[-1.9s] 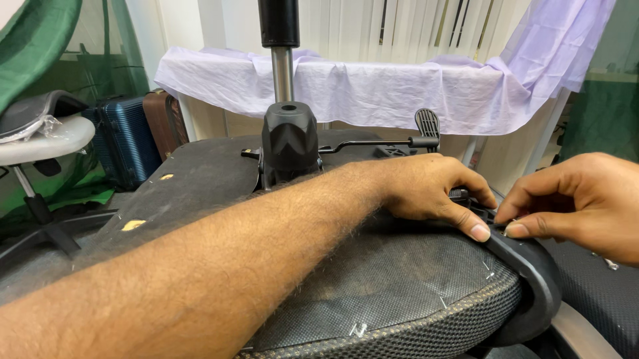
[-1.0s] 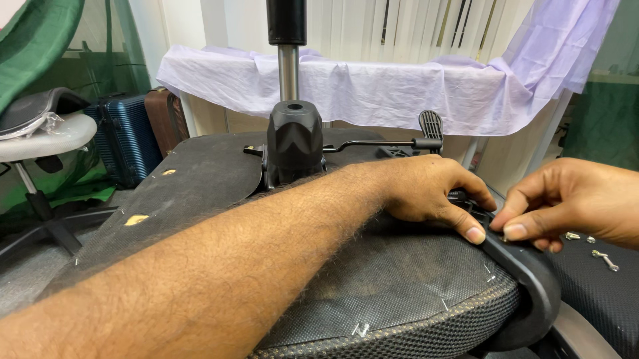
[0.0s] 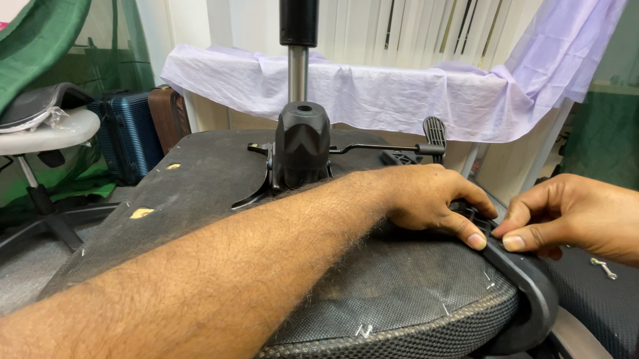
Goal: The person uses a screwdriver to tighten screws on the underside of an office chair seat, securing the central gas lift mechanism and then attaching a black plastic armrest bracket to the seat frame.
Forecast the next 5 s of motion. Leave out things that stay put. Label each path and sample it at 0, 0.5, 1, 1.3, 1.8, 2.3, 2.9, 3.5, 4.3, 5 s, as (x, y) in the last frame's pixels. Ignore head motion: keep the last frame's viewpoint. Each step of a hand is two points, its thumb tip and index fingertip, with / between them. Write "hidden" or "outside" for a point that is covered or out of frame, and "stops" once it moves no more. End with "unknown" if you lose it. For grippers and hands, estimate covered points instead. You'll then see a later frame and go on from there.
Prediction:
black-handled screwdriver: hidden (471, 127) (476, 133) (485, 131) (498, 132) (503, 132) (508, 131) (507, 136) (518, 137) (514, 140)
metal screw with washer: (501, 241) (503, 230) (505, 240) (521, 239) stops
left hand: (482, 250)/(488, 213) (519, 160)/(514, 124) (468, 7)/(471, 16) (477, 11)/(488, 7) outside/(513, 5) outside/(512, 2) (533, 59)/(500, 19) (537, 104)/(490, 34) (534, 117)/(503, 63) (543, 114)/(531, 81)
right hand: (508, 242)/(511, 236) (516, 240)/(498, 228) (506, 248)/(497, 230) (534, 202)/(499, 192) (534, 195)/(491, 204) (514, 201)/(488, 203) (517, 204)/(490, 204) (513, 206)/(488, 202) (518, 205)/(489, 204) (514, 209)/(491, 212)

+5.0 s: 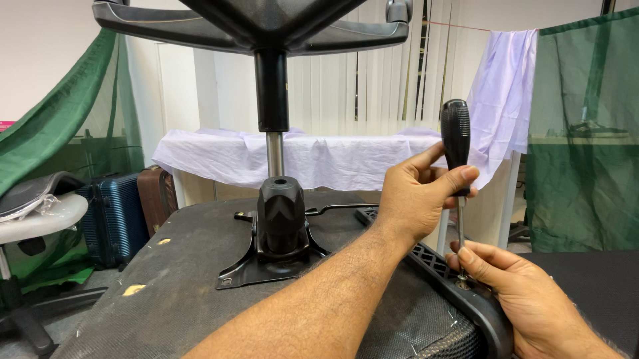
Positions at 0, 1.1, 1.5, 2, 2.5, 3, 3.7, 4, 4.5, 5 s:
left hand: (472, 170)/(462, 143) (465, 169)/(463, 164) (456, 166)/(473, 164) (462, 166)/(437, 146) (465, 171)/(474, 156) (460, 169)/(448, 163) (469, 162)/(434, 131) (467, 164)/(441, 108) (485, 172)/(460, 126) (461, 167)/(470, 138)
right hand: (471, 249)/(454, 252) (465, 255)/(453, 260) (479, 243)/(446, 248) (465, 242)/(444, 249) (475, 239)/(446, 245) (463, 243)/(441, 252) (463, 244)/(446, 250) (479, 233)/(447, 246) (470, 240)/(446, 246) (473, 240)/(449, 247)

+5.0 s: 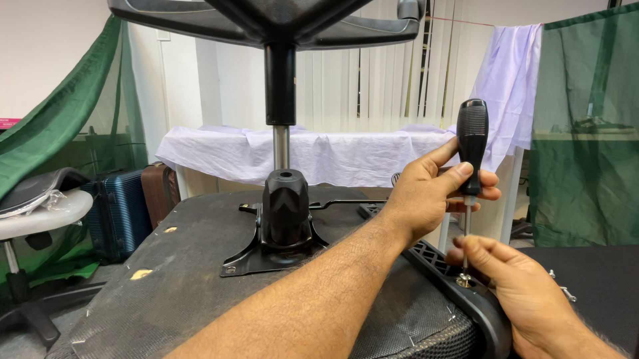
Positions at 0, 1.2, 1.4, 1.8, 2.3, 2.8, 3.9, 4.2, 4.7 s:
left hand: (464, 164)/(474, 135) (461, 160)/(452, 130) (482, 179)/(461, 132) (466, 168)/(473, 140) (468, 178)/(480, 166) (474, 171)/(480, 157) (456, 149)/(445, 108) (475, 116)/(451, 86) (476, 115)/(469, 96)
right hand: (477, 238)/(452, 245) (479, 223)/(454, 227) (470, 224)/(451, 228) (472, 220)/(447, 226) (471, 233)/(452, 242) (484, 223)/(453, 230) (481, 176)/(453, 184) (485, 179)/(462, 183) (490, 177)/(455, 176)

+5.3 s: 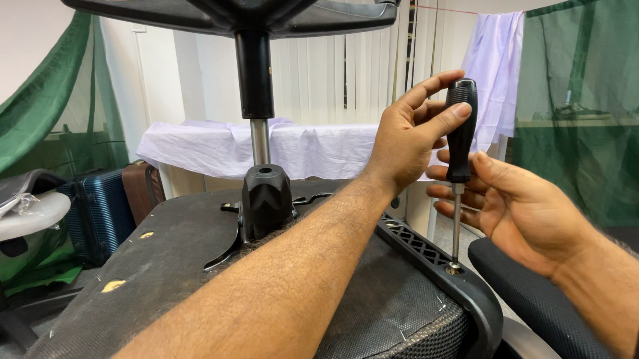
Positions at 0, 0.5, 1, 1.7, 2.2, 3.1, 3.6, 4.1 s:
left hand: (464, 109)/(461, 75) (468, 119)/(461, 74) (471, 121)/(457, 72) (463, 124)/(453, 77) (452, 110)/(451, 76) (462, 114)/(460, 77) (463, 111)/(456, 70) (448, 105)/(448, 73)
right hand: (480, 158)/(446, 161) (465, 164)/(444, 170) (466, 165)/(440, 169) (467, 164)/(444, 167) (468, 164)/(438, 169) (459, 172)/(449, 177) (461, 160)/(440, 167) (466, 164)/(438, 169)

